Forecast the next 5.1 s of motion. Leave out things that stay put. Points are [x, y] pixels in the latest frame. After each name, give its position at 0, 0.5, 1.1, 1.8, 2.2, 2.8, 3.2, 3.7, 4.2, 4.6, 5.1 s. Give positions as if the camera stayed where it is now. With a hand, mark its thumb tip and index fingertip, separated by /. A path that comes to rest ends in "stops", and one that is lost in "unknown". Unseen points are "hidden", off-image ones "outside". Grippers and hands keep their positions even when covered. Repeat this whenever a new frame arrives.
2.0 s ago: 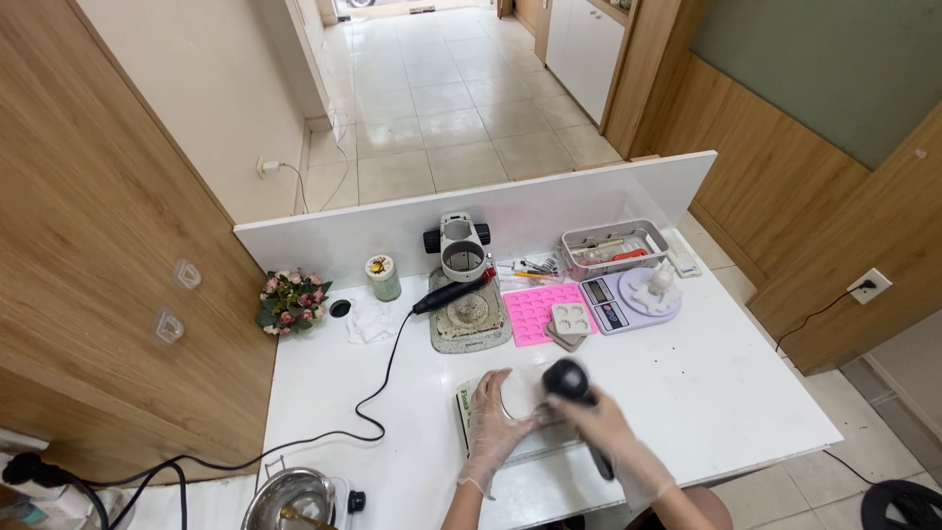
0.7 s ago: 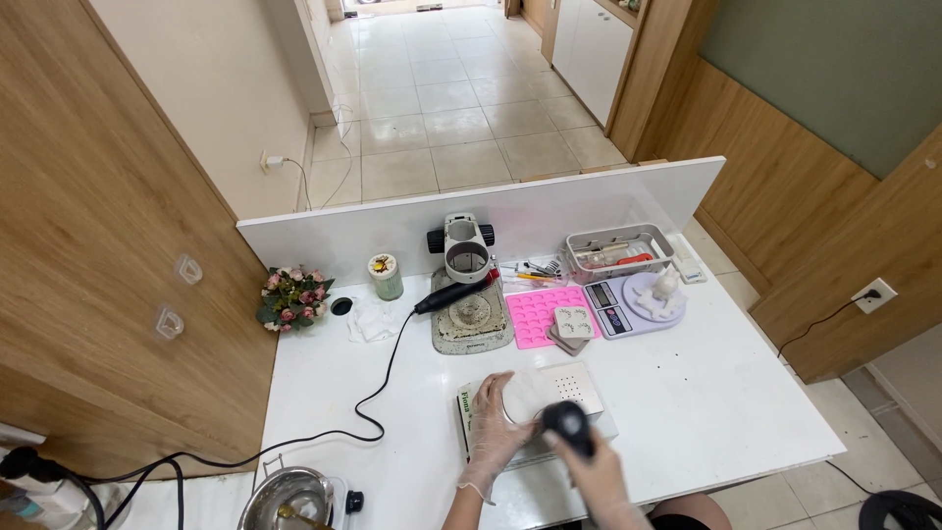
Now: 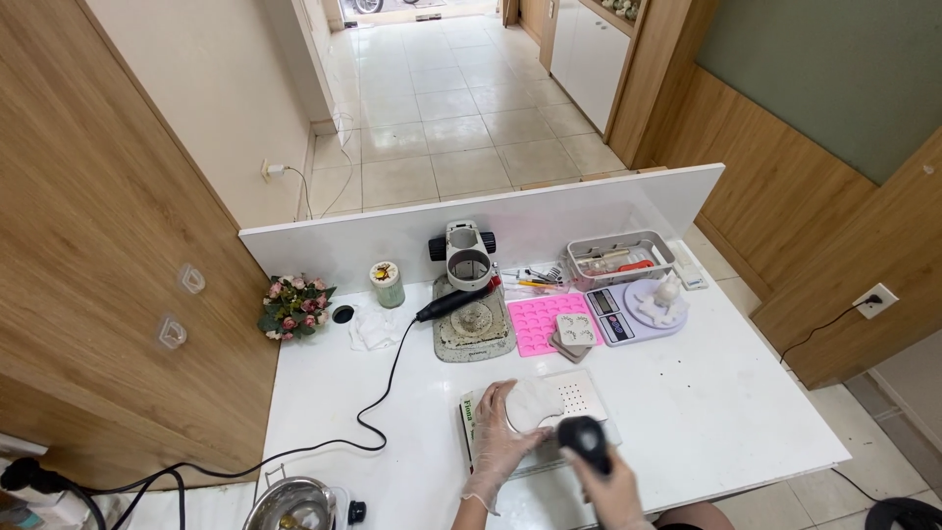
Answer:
black handheld massager with round head: [587, 450] [614, 420] [605, 432] [591, 437] [604, 438] [588, 436] [594, 426] [600, 424] [589, 429] stops
right hand: [569, 448]/[582, 442] [590, 412]/[600, 414] [579, 437]/[589, 429] [590, 433]/[593, 442] [592, 428]/[597, 450] [579, 422]/[581, 444] [591, 407]/[590, 437] [589, 403]/[591, 435] [583, 407]/[584, 438] [581, 412]/[584, 445] [581, 412]/[579, 448]

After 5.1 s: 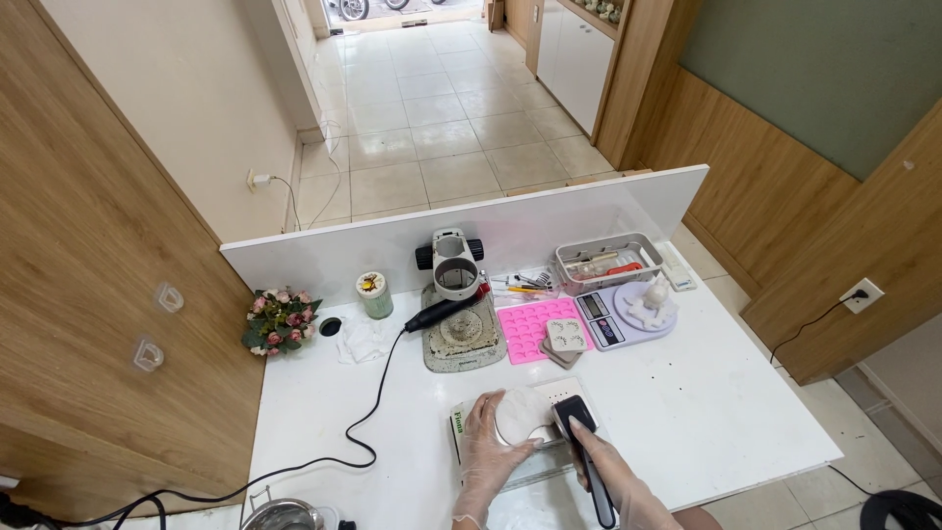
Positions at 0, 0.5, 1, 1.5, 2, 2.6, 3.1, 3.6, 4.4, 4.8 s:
right hand: [575, 419]/[575, 455] [575, 418]/[573, 454] [575, 418]/[572, 453] [574, 417]/[573, 454] [570, 418]/[569, 454] [566, 416]/[565, 449] [565, 418]/[563, 452] [563, 421]/[560, 451] [567, 429]/[560, 450] [571, 439]/[566, 440]

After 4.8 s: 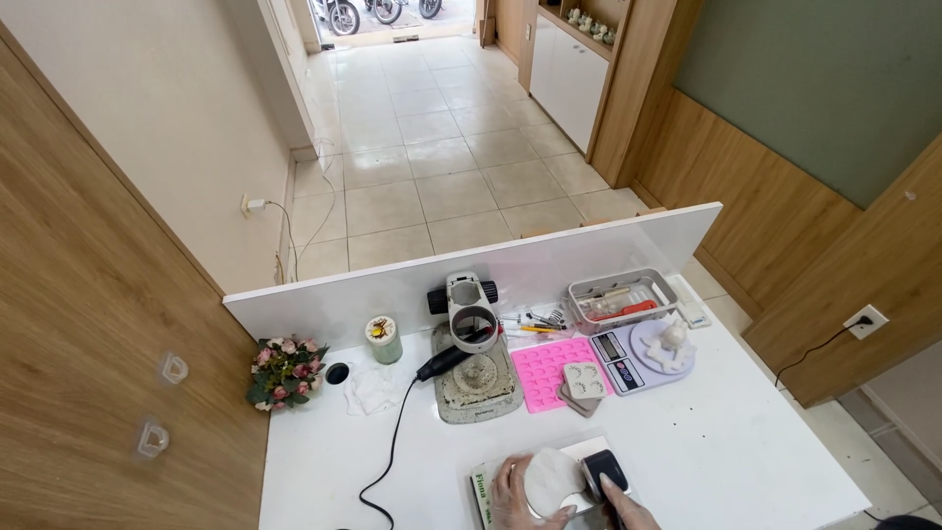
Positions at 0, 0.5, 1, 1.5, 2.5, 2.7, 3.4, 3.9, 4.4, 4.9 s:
black handheld massager with round head: [608, 483] [608, 486] [610, 490] [603, 489] [573, 475] [570, 476] [561, 480] [562, 476] [561, 472] [572, 474]
left hand: [570, 512]/[526, 456] [570, 516]/[527, 458] [569, 514]/[527, 456] [562, 518]/[519, 461] [534, 496]/[507, 475] [532, 495]/[508, 476] [521, 494]/[501, 481] [536, 493]/[504, 477] [523, 489]/[501, 474] [535, 490]/[504, 475]
right hand: [608, 484]/[601, 483] [604, 480]/[596, 485] [607, 477]/[605, 518] [602, 483]/[601, 511] [575, 470]/[570, 473] [571, 467]/[568, 472] [563, 468]/[563, 479] [561, 469]/[562, 478] [563, 465]/[563, 475] [571, 464]/[569, 477]

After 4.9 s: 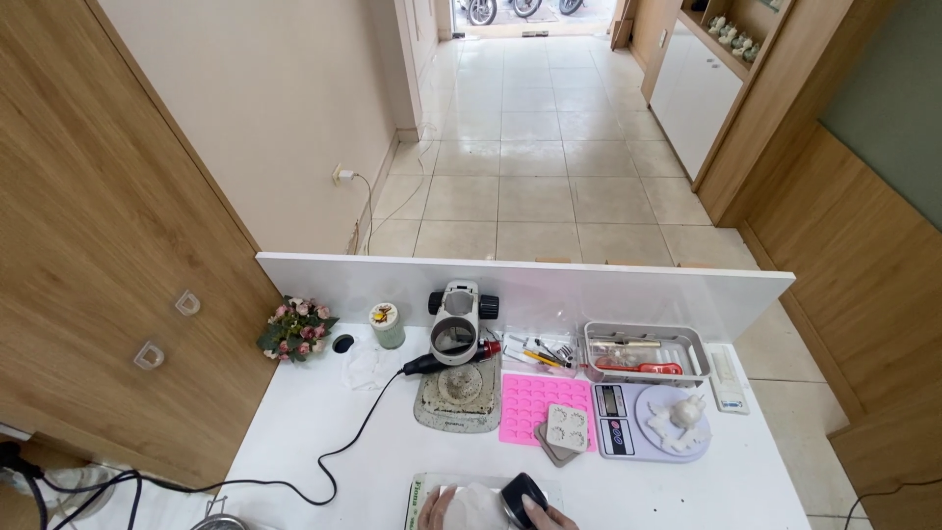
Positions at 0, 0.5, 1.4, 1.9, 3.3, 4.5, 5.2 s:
black handheld massager with round head: [527, 503] [531, 494] [541, 499] [544, 503] [556, 493] [540, 495] [540, 506]
left hand: [473, 505]/[446, 480] [482, 521]/[447, 473] [489, 525]/[454, 468] [492, 529]/[456, 471] outside/[451, 481] outside/[443, 508] outside/[432, 511]
right hand: [526, 493]/[526, 505] [530, 480]/[527, 497] [538, 477]/[534, 510] [542, 479]/[540, 513] [547, 515]/[551, 489] [528, 515]/[560, 494] [537, 521]/[577, 485]

